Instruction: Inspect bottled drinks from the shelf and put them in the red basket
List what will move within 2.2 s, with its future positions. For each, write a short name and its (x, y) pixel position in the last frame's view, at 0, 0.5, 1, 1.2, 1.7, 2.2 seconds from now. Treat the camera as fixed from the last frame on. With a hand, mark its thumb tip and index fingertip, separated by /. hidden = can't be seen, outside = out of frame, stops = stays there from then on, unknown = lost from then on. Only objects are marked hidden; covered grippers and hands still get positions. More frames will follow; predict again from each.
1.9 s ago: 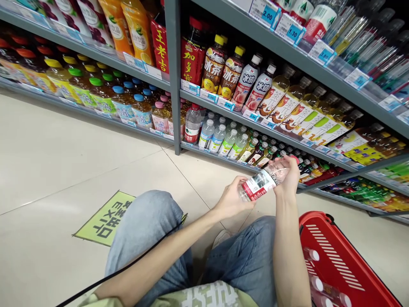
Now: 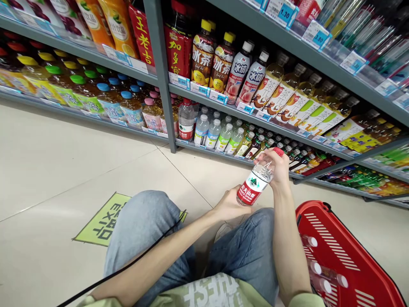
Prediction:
left hand: (253, 210)/(252, 195) (251, 210)/(251, 196) (250, 204)/(245, 187) (250, 202)/(245, 187) (249, 202)/(245, 186) (260, 216)/(256, 202)

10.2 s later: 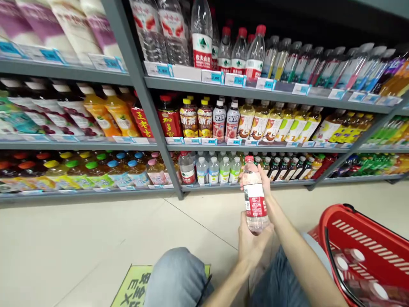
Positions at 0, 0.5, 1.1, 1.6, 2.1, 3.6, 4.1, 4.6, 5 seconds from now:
clear water bottle with red cap and red-white label: (254, 196) (251, 191) (260, 191) (253, 194) (255, 191) (252, 205) stops
left hand: (270, 225)/(259, 219) (263, 217)/(246, 199) (274, 224)/(269, 213) (270, 220)/(261, 217) (258, 216)/(245, 195) (254, 227)/(260, 225) (254, 229)/(258, 227) stops
right hand: (257, 164)/(243, 168) (245, 169)/(246, 168) (265, 171)/(252, 165) (244, 176)/(244, 174) (257, 166)/(260, 167) (242, 177)/(245, 181) (239, 176)/(243, 182) (237, 177)/(241, 181) (247, 167)/(242, 181)

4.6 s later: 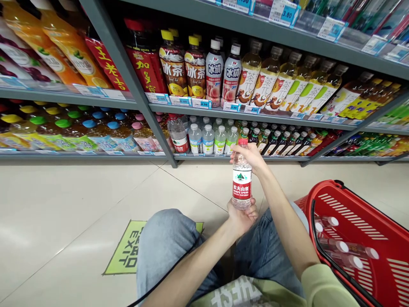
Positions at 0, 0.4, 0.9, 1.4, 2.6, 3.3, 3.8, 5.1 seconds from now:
right hand: (229, 146)/(234, 151) (242, 134)/(234, 150) (229, 154)/(233, 152) (232, 144)/(235, 151) (229, 152)/(234, 152) (230, 149)/(235, 152) (236, 154)/(234, 151) (240, 154)/(239, 146)

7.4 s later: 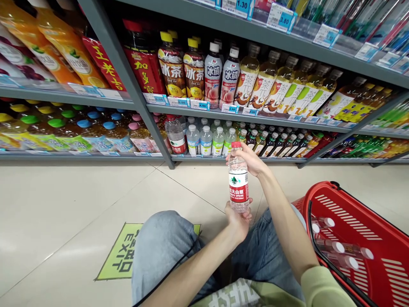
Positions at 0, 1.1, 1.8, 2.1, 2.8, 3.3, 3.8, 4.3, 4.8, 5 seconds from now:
clear water bottle with red cap and red-white label: (238, 178) (239, 179) (243, 176) (243, 165) (248, 167) (249, 167) (246, 167) (247, 169) (250, 170) (255, 172)
left hand: (237, 200)/(244, 198) (238, 201)/(245, 199) (235, 197)/(244, 198) (232, 186)/(229, 182) (251, 199)/(235, 179) (251, 194)/(236, 178) (248, 191)/(231, 171) (250, 195)/(237, 174) (257, 194)/(244, 178) (257, 202)/(255, 184)
right hand: (232, 155)/(234, 149) (233, 154)/(234, 149) (234, 149)/(238, 147) (247, 133)/(244, 135) (251, 139)/(250, 136) (252, 137)/(250, 135) (245, 142)/(248, 137) (245, 140)/(246, 138) (251, 147)/(251, 140) (265, 145)/(262, 137)

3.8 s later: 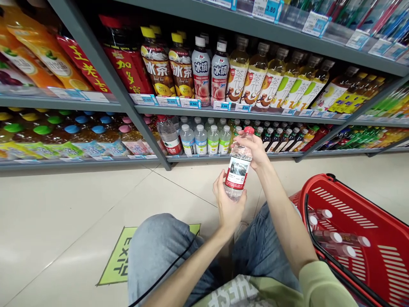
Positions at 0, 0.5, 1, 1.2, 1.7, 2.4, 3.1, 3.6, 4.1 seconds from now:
clear water bottle with red cap and red-white label: (240, 165) (241, 167) (243, 167) (248, 170) (243, 171) (237, 176) (237, 174) (247, 169) (246, 175)
left hand: (243, 189)/(224, 170) (245, 192)/(230, 172) (251, 192)/(239, 176) (251, 200)/(249, 181) (253, 195)/(249, 186) (254, 199)/(244, 193) (253, 198)/(243, 191) (259, 200)/(251, 183) (260, 204)/(253, 192)
right hand: (236, 139)/(240, 134) (236, 138)/(238, 136) (242, 144)/(242, 137) (256, 142)/(253, 133) (236, 142)/(237, 143) (220, 160)/(227, 153) (221, 150)/(228, 150) (247, 141)/(247, 139) (243, 149)/(245, 146)

